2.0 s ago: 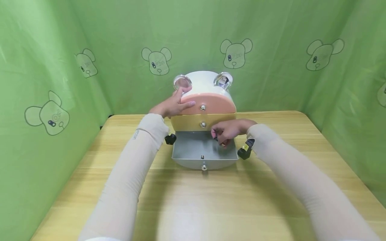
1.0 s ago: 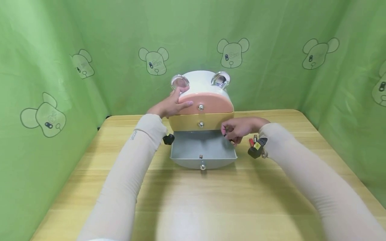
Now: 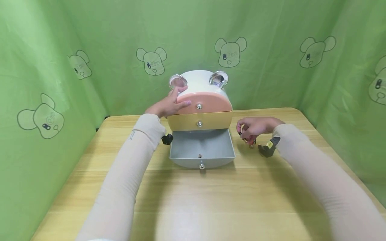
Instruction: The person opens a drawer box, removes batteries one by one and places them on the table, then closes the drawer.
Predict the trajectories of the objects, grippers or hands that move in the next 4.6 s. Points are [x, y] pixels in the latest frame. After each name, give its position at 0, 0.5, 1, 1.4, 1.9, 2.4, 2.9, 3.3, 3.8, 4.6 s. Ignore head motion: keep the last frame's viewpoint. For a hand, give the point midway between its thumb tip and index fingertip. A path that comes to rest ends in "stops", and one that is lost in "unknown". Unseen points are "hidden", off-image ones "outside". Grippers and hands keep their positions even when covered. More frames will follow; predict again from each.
black and gold battery: [241, 129] [250, 129] [259, 129] [262, 130] [262, 131] [261, 133] [261, 133] [261, 133] [258, 138] [258, 138]
right hand: [249, 135] [256, 135] [262, 135] [265, 134] [266, 135] [265, 136] [264, 137] [265, 137] [262, 129] [239, 132]

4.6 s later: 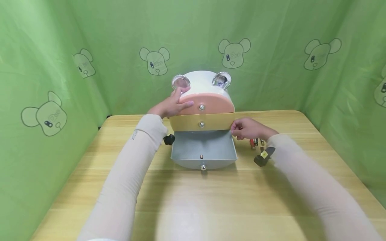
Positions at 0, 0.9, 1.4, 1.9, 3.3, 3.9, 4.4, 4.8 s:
copper and black battery: [201, 157] [201, 157] [201, 157] [201, 157] [201, 155] [202, 149] [203, 146] [207, 141]
right hand: [241, 133] [223, 143] [214, 148] [210, 153] [211, 151] [214, 150] [214, 148] [216, 144]

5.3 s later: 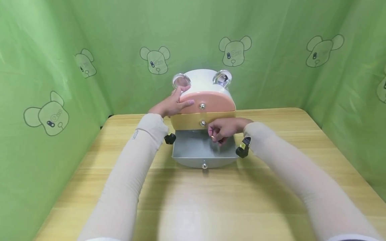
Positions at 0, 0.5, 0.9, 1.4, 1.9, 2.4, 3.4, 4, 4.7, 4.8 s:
copper and black battery: [213, 136] [219, 135] [224, 133] [234, 131] [241, 127] [255, 127] [272, 132] stops
right hand: [222, 139] [227, 137] [232, 136] [239, 135] [248, 131] [261, 131] [275, 135] stops

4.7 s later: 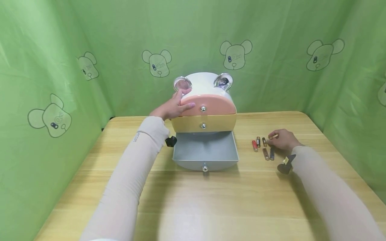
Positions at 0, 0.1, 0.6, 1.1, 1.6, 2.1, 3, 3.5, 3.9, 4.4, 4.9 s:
gray drawer with silver knob: [206, 154] [206, 154] [206, 154] [206, 154] [206, 154] [206, 154] [206, 151] [205, 147] [205, 142] [205, 140] [204, 139]
right hand: [275, 139] [276, 139] [275, 139] [277, 135] [257, 136] [228, 162] [211, 163] [211, 154] [210, 149] [210, 143] [209, 139]

